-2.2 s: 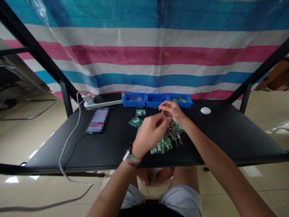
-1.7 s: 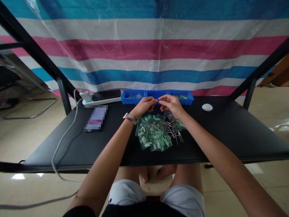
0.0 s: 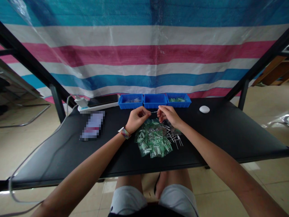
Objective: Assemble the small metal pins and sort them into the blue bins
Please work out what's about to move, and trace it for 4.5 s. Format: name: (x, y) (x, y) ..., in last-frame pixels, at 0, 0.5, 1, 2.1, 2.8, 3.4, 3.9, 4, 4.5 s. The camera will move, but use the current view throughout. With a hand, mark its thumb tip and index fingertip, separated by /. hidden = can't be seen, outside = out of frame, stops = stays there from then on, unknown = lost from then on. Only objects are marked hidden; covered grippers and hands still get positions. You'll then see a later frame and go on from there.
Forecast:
small metal pin: (154, 112) (153, 112) (153, 112) (160, 101) stops
small metal pin: (137, 110) (137, 110) (137, 110) (137, 110) (138, 110) (152, 114) (150, 114) (151, 114) (152, 111)
left hand: (152, 114)/(149, 115) (150, 112)/(148, 115) (150, 114)/(148, 114) (136, 111)/(137, 110) (134, 112)/(135, 112) (147, 116)/(148, 115) (146, 115)/(146, 117) (147, 113)/(146, 118) (150, 113)/(148, 114)
right hand: (158, 106)/(158, 113) (155, 112)/(158, 113) (157, 111)/(158, 110) (164, 105)/(162, 106) (163, 107)/(161, 109) (153, 112)/(155, 116) (152, 115)/(156, 114) (152, 115)/(156, 114) (154, 111)/(156, 111)

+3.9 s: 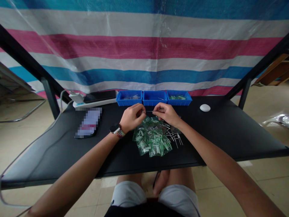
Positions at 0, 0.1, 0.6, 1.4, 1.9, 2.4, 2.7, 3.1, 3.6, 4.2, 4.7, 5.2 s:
small metal pin: (149, 112) (150, 112) (152, 109) (151, 109) (152, 110) (162, 96) (157, 95) hidden hidden hidden hidden hidden
small metal pin: hidden hidden hidden hidden hidden hidden hidden hidden (164, 122) (159, 112) (153, 112) (153, 111)
left hand: (145, 113)/(145, 114) (146, 111)/(145, 116) (150, 111)/(147, 112) (147, 109)/(146, 111) (150, 112)/(147, 113) (147, 113)/(149, 112) (155, 124)/(156, 118) (153, 122)/(157, 117) (153, 122)/(155, 114) (152, 118)/(153, 114) (151, 113)/(150, 116) (150, 113)/(149, 114)
right hand: (151, 113)/(155, 112) (152, 113)/(156, 112) (154, 108)/(156, 109) (154, 110)/(155, 110) (155, 109)/(156, 109) (164, 97)/(166, 97) (163, 100)/(162, 101) (168, 124)/(167, 124) (168, 124)/(164, 124) (162, 113)/(161, 113) (154, 112)/(154, 111) (155, 109)/(157, 113)

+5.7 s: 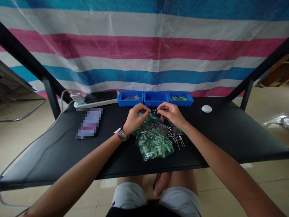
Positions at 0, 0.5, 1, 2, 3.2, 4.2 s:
small metal pin: (154, 110) (154, 111) (168, 93) hidden hidden hidden
left hand: (150, 111)/(150, 113) (150, 112)/(150, 112) (148, 113)/(149, 113) (148, 118)/(153, 116) (148, 119)/(152, 116) (154, 115)/(150, 115)
right hand: (156, 111)/(158, 110) (157, 111)/(158, 110) (171, 96)/(170, 96) (156, 121)/(153, 122) (161, 121)/(159, 121) (155, 110)/(157, 114)

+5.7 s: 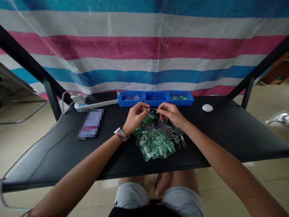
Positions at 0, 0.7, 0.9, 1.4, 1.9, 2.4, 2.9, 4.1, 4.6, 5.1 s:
small metal pin: (153, 109) (155, 110) (154, 112) (160, 97) hidden hidden hidden hidden hidden hidden
small metal pin: hidden hidden hidden hidden hidden hidden (166, 114) (156, 111) stops
left hand: (151, 110)/(150, 109) (153, 112)/(150, 112) (152, 112)/(150, 112) (152, 113)/(150, 111) (152, 114)/(150, 112) (152, 114)/(151, 113) (151, 115)/(152, 114) (153, 114)/(152, 114) (153, 112)/(151, 113) (153, 111)/(151, 115)
right hand: (156, 110)/(159, 112) (158, 108)/(160, 109) (156, 113)/(159, 112) (165, 99)/(165, 99) (171, 128)/(173, 127) (171, 124)/(171, 124) (168, 114)/(169, 113) (158, 108)/(161, 113) (157, 111)/(160, 114) (156, 113)/(158, 111)

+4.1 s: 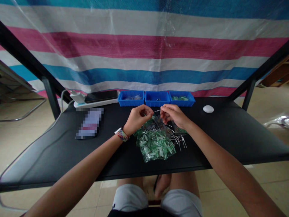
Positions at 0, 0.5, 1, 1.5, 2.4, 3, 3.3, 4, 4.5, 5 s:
small metal pin: (157, 111) (156, 112) (155, 111) (155, 112) (156, 112) (165, 94) hidden hidden hidden hidden
small metal pin: hidden hidden hidden hidden hidden hidden hidden (166, 114) (156, 114) (157, 111)
right hand: (159, 108)/(162, 113) (158, 111)/(161, 114) (157, 113)/(159, 111) (156, 114)/(160, 113) (158, 111)/(160, 111) (169, 100)/(167, 98) (165, 113)/(166, 115) (169, 117)/(170, 116) (159, 117)/(161, 116) (158, 110)/(160, 113)

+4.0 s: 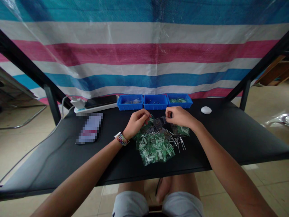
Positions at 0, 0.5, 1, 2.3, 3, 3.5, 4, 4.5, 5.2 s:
small metal pin: (164, 116) (155, 117) (155, 114) (154, 114) (153, 114) (156, 111) hidden hidden hidden
left hand: (150, 114)/(150, 118) (154, 116)/(151, 121) (155, 116)/(150, 117) (153, 116)/(149, 118) (152, 115)/(149, 119) (153, 118)/(151, 116) (150, 121)/(153, 121) (151, 122)/(154, 122) (153, 119)/(151, 124)
right hand: (167, 120)/(168, 119) (158, 120)/(159, 119) (156, 113)/(159, 116) (156, 113)/(158, 117) (155, 116)/(158, 114) (158, 112)/(162, 112) (168, 103)/(168, 103) (172, 135)/(173, 134) (156, 119)/(157, 120)

